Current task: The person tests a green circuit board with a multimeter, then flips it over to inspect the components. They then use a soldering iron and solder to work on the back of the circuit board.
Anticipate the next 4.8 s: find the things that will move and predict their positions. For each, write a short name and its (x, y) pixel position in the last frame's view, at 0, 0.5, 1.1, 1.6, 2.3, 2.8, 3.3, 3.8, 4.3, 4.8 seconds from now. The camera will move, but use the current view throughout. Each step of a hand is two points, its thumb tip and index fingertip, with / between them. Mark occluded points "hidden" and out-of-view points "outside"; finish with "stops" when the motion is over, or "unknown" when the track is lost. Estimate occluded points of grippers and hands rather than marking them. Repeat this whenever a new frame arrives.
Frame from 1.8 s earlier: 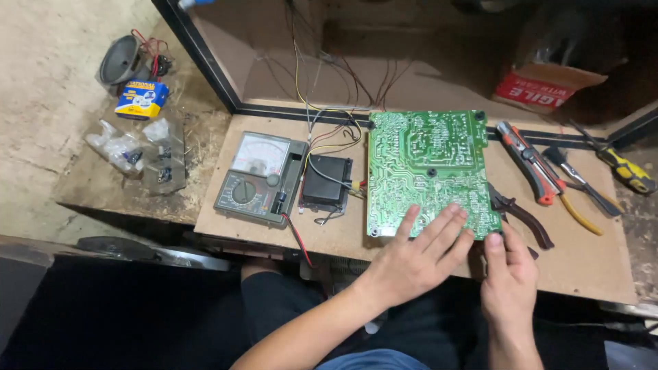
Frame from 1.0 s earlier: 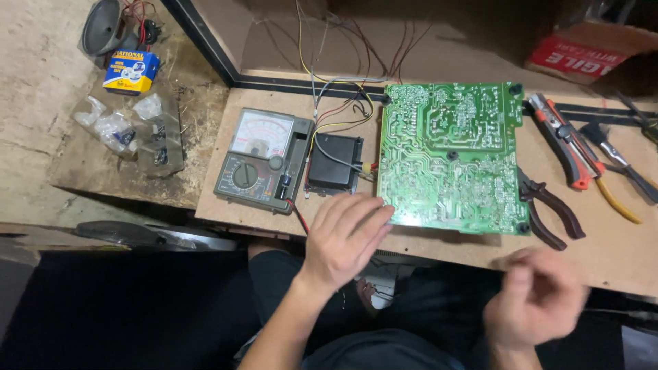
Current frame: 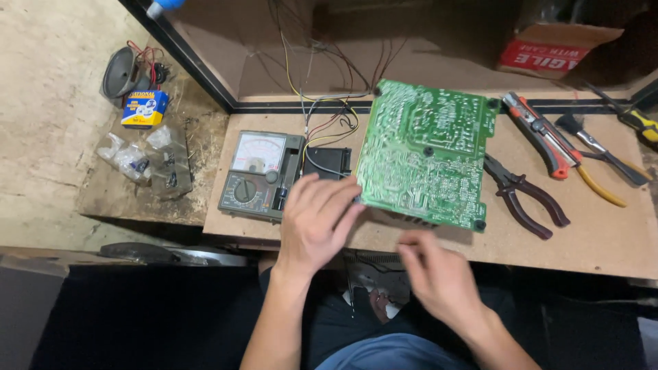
green circuit board with brown component side: (427, 154) (452, 146) (440, 139) stops
tiny black electronic component: hidden (479, 242) (442, 253) (445, 281) (435, 275) (406, 249) (382, 227) (383, 228) (369, 218) (357, 210)
left hand: (365, 204)/(361, 190) (405, 205)/(398, 195) (439, 267)/(436, 251) (440, 280)/(437, 275) (431, 278)/(431, 273) (372, 208)/(371, 204) (374, 227)/(378, 230) (373, 228)/(377, 232) (355, 208)/(353, 210) (342, 247)/(344, 247)
right hand: (401, 252)/(403, 242) (481, 245)/(480, 247) (448, 256)/(453, 252) (447, 283)/(458, 282) (439, 275)/(440, 268) (412, 225)/(418, 225) (415, 222)/(420, 226) (416, 224)/(419, 228) (406, 225)/(412, 226) (407, 226)/(409, 221)

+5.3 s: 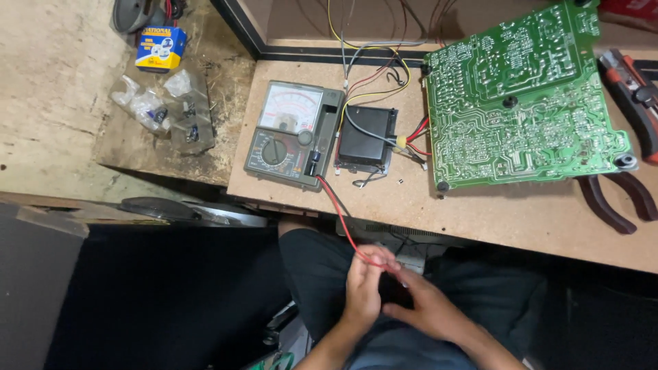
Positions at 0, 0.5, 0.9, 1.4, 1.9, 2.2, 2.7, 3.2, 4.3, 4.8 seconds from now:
red multimeter probe: (396, 275) (389, 277) (385, 282) (464, 312) (343, 244) (339, 216) (361, 210) stops
black multimeter probe: hidden hidden hidden hidden (415, 263) (426, 251) (413, 217) (416, 211) stops
left hand: (377, 255)/(385, 259) (330, 242)/(328, 235) (374, 272)/(388, 292) (292, 237)/(252, 214) (371, 228)/(384, 219) (357, 193)/(354, 178) (380, 193)/(381, 183) stops
right hand: (385, 310)/(387, 269) (384, 293)/(382, 280) (386, 288)/(381, 269) (504, 285)/(482, 272) (415, 300)/(424, 248) (408, 228)/(400, 217) (398, 207)/(401, 200) (400, 199)/(400, 194) stops

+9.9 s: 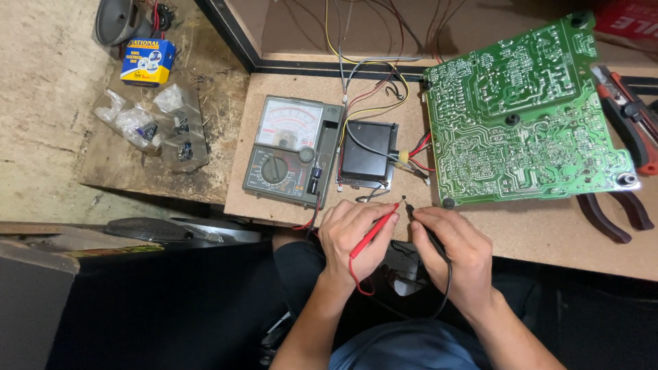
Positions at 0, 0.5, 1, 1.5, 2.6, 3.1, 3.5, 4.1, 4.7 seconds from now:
red multimeter probe: (373, 232) (373, 233) (373, 232) (373, 232) (375, 232) (357, 248) (386, 273) hidden hidden
black multimeter probe: (429, 233) (430, 232) (430, 233) (430, 233) (433, 235) (449, 276) hidden hidden hidden
left hand: (394, 211)/(392, 211) (395, 211)/(394, 209) (395, 211)/(393, 211) (395, 212)/(393, 212) (399, 216)/(397, 213) (392, 237)/(389, 234) (414, 206)/(408, 200) (257, 146)/(263, 149) (314, 95)/(295, 84)
right hand: (413, 225)/(414, 215) (415, 223)/(416, 213) (416, 225)/(415, 215) (415, 226)/(416, 214) (417, 227)/(416, 215) (435, 268)/(436, 258) (429, 324)/(400, 302) (449, 222)/(456, 214) (450, 221)/(459, 222)

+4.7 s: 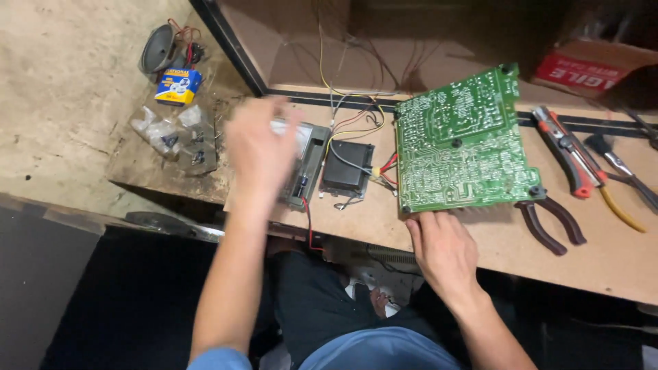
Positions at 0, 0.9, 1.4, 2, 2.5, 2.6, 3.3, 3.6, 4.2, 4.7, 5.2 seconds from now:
green circuit board with brown component side: (461, 144) (407, 113) (436, 165) (428, 167) (428, 167) (428, 167) (428, 167) (428, 167) (423, 162) (423, 164) (429, 161)
left hand: (298, 111)/(285, 102) (380, 102)/(402, 84) (372, 160)/(387, 149) (337, 222)/(320, 193) (446, 247)/(451, 237) (445, 248)/(449, 237) (443, 252)/(443, 254) (429, 242)/(424, 227) (372, 192)/(366, 173) stops
right hand: (410, 222)/(420, 224) (541, 299)/(532, 288) (511, 277)/(504, 276) (486, 236)/(485, 237) (456, 254)/(460, 245) (455, 254)/(459, 246) (447, 255)/(452, 250) (454, 243)/(455, 236) (437, 202)/(435, 193) stops

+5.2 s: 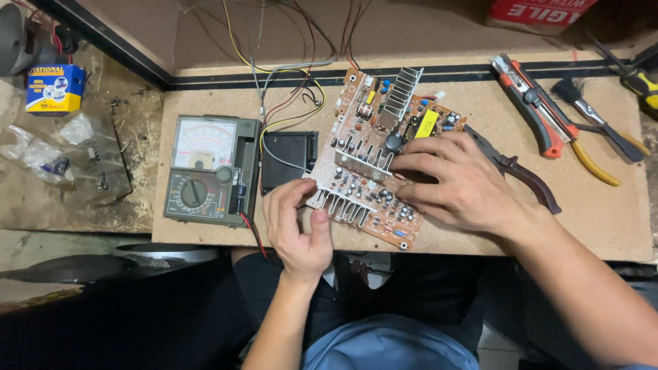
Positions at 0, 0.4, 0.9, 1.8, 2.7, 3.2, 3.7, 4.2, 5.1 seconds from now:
green circuit board with brown component side: (382, 158) (382, 152) (382, 149) (384, 160) (388, 163) (390, 162) (416, 101) (349, 125) (388, 110)
tiny electronic component with wire legs: hidden hidden hidden (452, 148) (472, 144) hidden hidden hidden hidden
left hand: (320, 213)/(312, 187) (320, 210)/(315, 184) (321, 209)/(318, 183) (400, 255)/(408, 200) (409, 236)/(408, 200) (399, 236)/(403, 210) (418, 50)/(362, 70) (247, 110)/(257, 110) (343, 116)/(346, 109)
right hand: (402, 198)/(395, 190) (402, 196)/(396, 189) (405, 200)/(396, 190) (458, 156)/(456, 146) (479, 150)/(471, 141) outside outside (569, 132)/(582, 101) (449, 64)/(448, 39)

